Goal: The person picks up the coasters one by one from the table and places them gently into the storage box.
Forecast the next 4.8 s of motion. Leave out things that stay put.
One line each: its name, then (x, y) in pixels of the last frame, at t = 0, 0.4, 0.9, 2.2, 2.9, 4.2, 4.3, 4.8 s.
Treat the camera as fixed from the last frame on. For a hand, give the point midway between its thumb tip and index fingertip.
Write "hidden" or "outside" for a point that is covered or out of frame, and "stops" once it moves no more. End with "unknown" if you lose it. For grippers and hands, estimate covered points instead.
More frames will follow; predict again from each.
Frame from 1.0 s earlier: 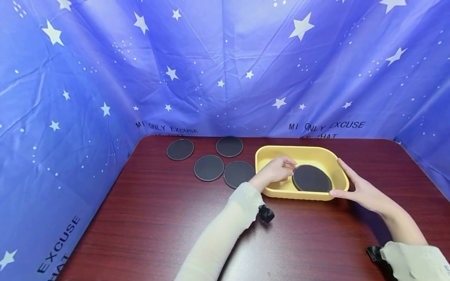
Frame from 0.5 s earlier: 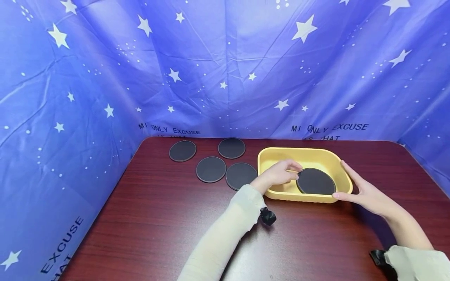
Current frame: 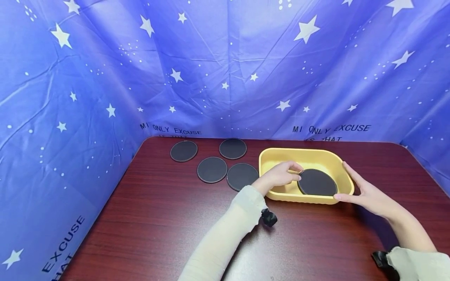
left hand: (306, 175) (308, 167) (287, 147) (182, 138) (174, 148) (181, 152) (182, 152) (186, 152)

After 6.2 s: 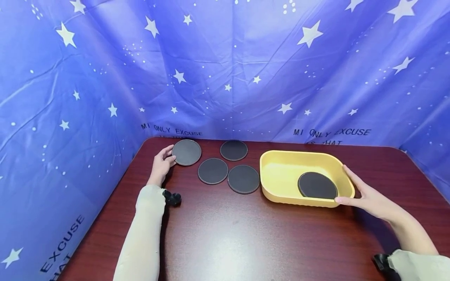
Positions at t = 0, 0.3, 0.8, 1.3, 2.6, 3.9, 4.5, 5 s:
round black coaster: (186, 152) (186, 152) (186, 152) (195, 149) (241, 151) (280, 163) (294, 170) (307, 179)
left hand: (175, 150) (176, 151) (175, 151) (184, 147) (230, 145) (269, 154) (285, 160) (300, 167)

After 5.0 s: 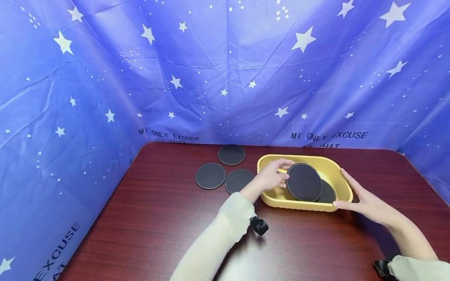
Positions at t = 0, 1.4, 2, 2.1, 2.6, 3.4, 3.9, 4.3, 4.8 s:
round black coaster: (304, 183) (316, 191) (319, 193) stops
left hand: (297, 170) (304, 182) (294, 164) (287, 161) (244, 155) (207, 163) (207, 170) (211, 175) (207, 170)

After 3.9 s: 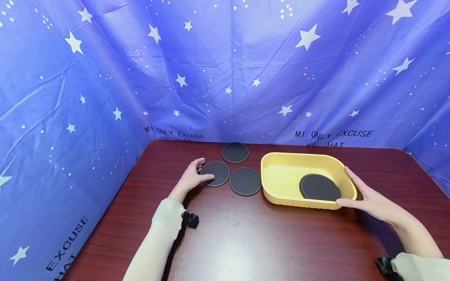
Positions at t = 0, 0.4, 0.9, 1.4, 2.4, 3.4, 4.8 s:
round black coaster: (214, 173) (215, 173) (213, 170) (210, 169) (227, 165) (257, 165) (312, 183)
left hand: (211, 168) (215, 173) (211, 167) (202, 166) (216, 161) (246, 158) (304, 172)

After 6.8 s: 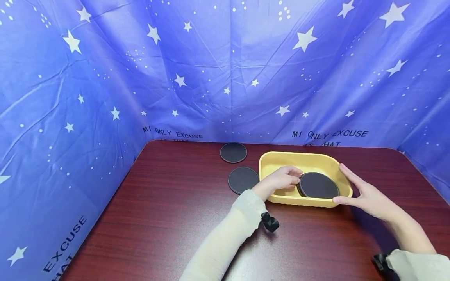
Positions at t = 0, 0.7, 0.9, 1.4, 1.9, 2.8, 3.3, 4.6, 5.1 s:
round black coaster: (318, 186) (330, 189) stops
round black coaster: (243, 180) (243, 180) (243, 180) (243, 180) (243, 180) (246, 178) (246, 181) (236, 165) (239, 161)
left hand: (306, 178) (277, 154) (263, 154) (239, 160) (230, 168) (235, 169) (237, 172) (224, 159) (228, 155)

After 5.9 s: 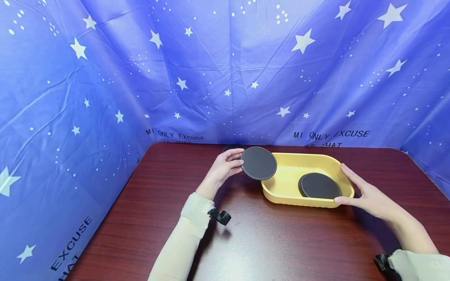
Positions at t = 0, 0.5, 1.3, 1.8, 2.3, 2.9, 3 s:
round black coaster: (259, 163) (277, 168) (303, 178) (311, 182) (317, 185) stops
left hand: (247, 156) (265, 160) (294, 168) (304, 173) (307, 176) (309, 179) (309, 179)

